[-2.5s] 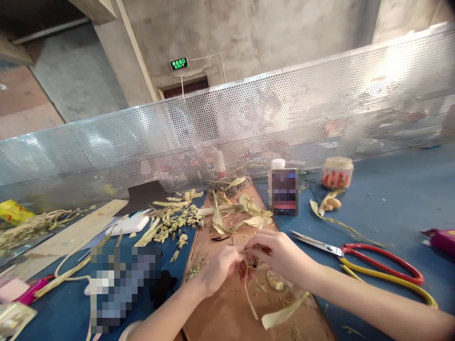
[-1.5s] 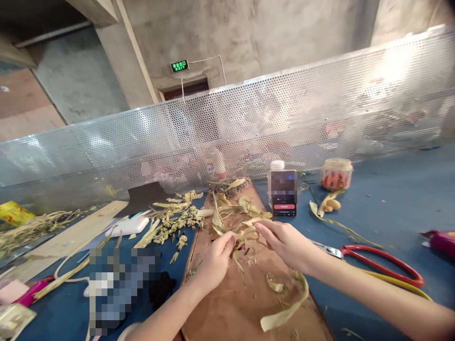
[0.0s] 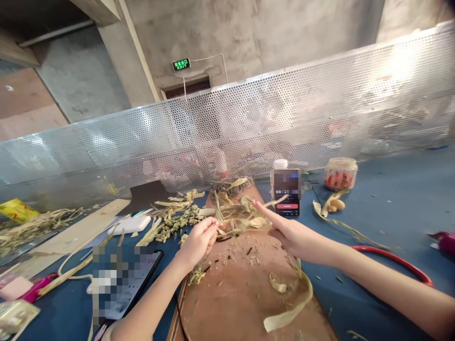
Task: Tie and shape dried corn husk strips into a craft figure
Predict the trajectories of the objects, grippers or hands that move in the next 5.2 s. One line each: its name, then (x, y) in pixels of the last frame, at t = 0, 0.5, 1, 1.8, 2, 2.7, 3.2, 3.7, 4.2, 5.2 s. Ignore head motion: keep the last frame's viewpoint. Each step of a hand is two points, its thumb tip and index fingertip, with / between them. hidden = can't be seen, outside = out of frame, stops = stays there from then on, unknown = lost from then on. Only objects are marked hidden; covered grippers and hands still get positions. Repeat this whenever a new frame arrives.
knotted corn husk figure: (235, 224) (237, 229) (238, 236) (237, 236) (239, 237) (243, 241) (247, 246) stops
left hand: (219, 223)/(222, 231) (222, 224)/(221, 236) (226, 225)/(222, 238) (220, 222)/(221, 221) (224, 225)/(227, 229) (220, 226)/(212, 208) (243, 249)/(247, 247) (242, 248)/(246, 250) (241, 248)/(246, 243) (240, 249)/(247, 229)
right hand: (275, 233)/(257, 202) (258, 239)/(249, 217) (256, 252)/(247, 220) (268, 252)/(254, 213) (268, 250)/(255, 211) (267, 253)/(257, 213) (265, 250)/(255, 214) (264, 259)/(244, 228) (259, 249)/(244, 227) (257, 252)/(245, 233)

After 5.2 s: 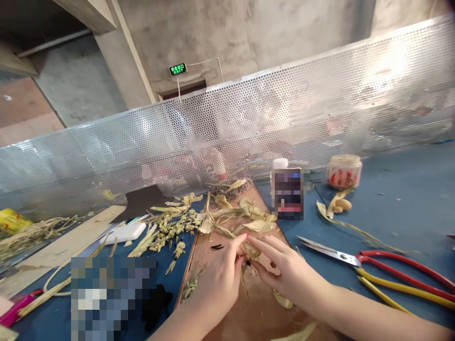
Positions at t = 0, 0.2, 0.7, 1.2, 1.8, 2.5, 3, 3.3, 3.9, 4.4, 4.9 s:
knotted corn husk figure: (249, 254) (248, 254) (245, 254) (245, 257) (244, 261) (248, 260) (251, 263) stops
left hand: (239, 259)/(247, 236) (242, 258)/(245, 236) (240, 244)/(244, 245) (241, 248)/(243, 251) (235, 248)/(235, 252) (242, 253)/(235, 248) (243, 256)/(249, 249) (247, 256)/(252, 248) (249, 253)/(243, 262) (243, 252)/(238, 261) (247, 257)/(258, 252)
right hand: (258, 262)/(244, 241) (261, 262)/(244, 239) (253, 264)/(244, 244) (257, 260)/(242, 252) (256, 260)/(253, 257) (255, 262)/(251, 261) (251, 277)/(245, 263) (257, 270)/(249, 261) (254, 274)/(250, 257) (254, 273)/(246, 251) (265, 256)/(250, 249)

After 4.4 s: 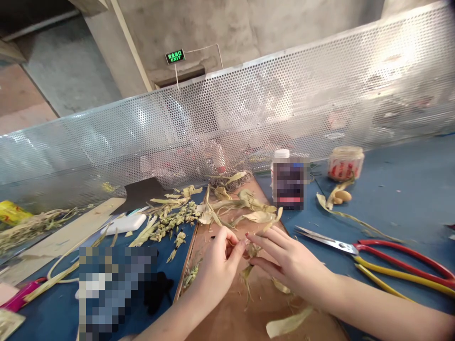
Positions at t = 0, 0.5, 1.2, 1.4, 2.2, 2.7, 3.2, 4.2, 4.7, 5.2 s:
left hand: (243, 241)/(238, 250) (246, 246)/(257, 241) (250, 248)/(252, 251) (249, 248)/(252, 255) (255, 245)/(256, 251) (252, 248)/(253, 249) (249, 245)/(252, 242) (238, 245)/(246, 244) (242, 247)/(247, 247) (248, 249)/(248, 253)
right hand: (253, 260)/(245, 240) (264, 244)/(250, 238) (261, 244)/(258, 246) (264, 243)/(255, 243) (264, 245)/(246, 235) (266, 248)/(245, 239) (273, 252)/(245, 226) (269, 250)/(245, 228) (269, 251)/(248, 226) (261, 250)/(265, 261)

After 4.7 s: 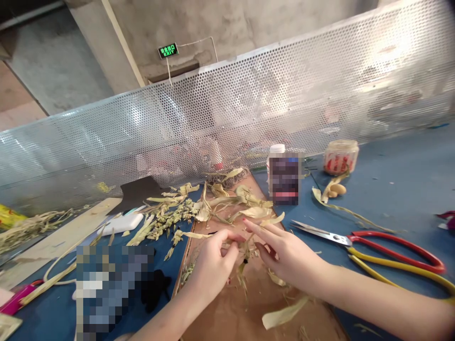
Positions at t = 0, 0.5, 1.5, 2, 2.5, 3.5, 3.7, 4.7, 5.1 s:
knotted corn husk figure: (248, 248) (248, 251) (247, 248) (248, 244) (246, 239) (249, 246) stops
left hand: (238, 243)/(243, 242) (244, 244)/(244, 248) (242, 239)/(240, 242) (240, 235)/(237, 243) (238, 235)/(235, 243) (245, 244)/(244, 250) (244, 243)/(246, 243) (248, 249)/(245, 239) (248, 250)/(246, 241)
right hand: (264, 246)/(244, 222) (256, 245)/(261, 256) (260, 237)/(265, 247) (261, 235)/(261, 242) (258, 236)/(249, 236) (252, 249)/(242, 241) (253, 249)/(241, 238) (255, 246)/(241, 232) (252, 251)/(240, 235)

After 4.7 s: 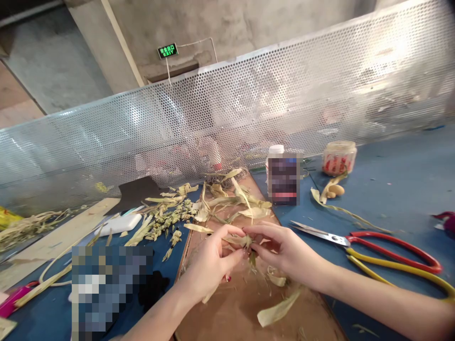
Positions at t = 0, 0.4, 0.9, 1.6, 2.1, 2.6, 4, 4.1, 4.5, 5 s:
left hand: (247, 250)/(244, 239) (247, 251)/(245, 241) (249, 255)/(246, 240) (243, 249)/(243, 238) (236, 248)/(240, 235) (239, 238)/(237, 242) (236, 232)/(232, 242) stops
right hand: (254, 247)/(240, 233) (250, 251)/(239, 235) (252, 248)/(239, 236) (255, 244)/(240, 231) (258, 246)/(237, 228) (258, 253)/(232, 229) (253, 247)/(239, 234) (255, 249)/(239, 233) (261, 253)/(239, 232) (262, 251)/(240, 228)

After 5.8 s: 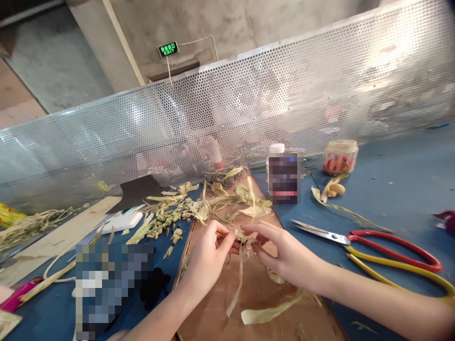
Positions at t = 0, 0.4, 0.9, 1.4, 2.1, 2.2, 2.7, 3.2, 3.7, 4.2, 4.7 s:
left hand: (236, 231)/(230, 239) (236, 229)/(229, 237) (231, 228)/(228, 235) (234, 232)/(233, 238) (240, 239)/(242, 246) (240, 239)/(241, 246) (239, 236)/(238, 242) (246, 248)/(243, 240) (246, 249)/(248, 229) (243, 252)/(254, 227) (242, 245)/(250, 229)
right hand: (261, 250)/(240, 230) (256, 236)/(245, 236) (258, 245)/(243, 231) (261, 251)/(242, 230) (250, 252)/(243, 246) (250, 251)/(244, 245) (255, 244)/(249, 248) (253, 240)/(259, 250) (259, 245)/(267, 249) (257, 246)/(265, 250) (254, 235)/(263, 244)

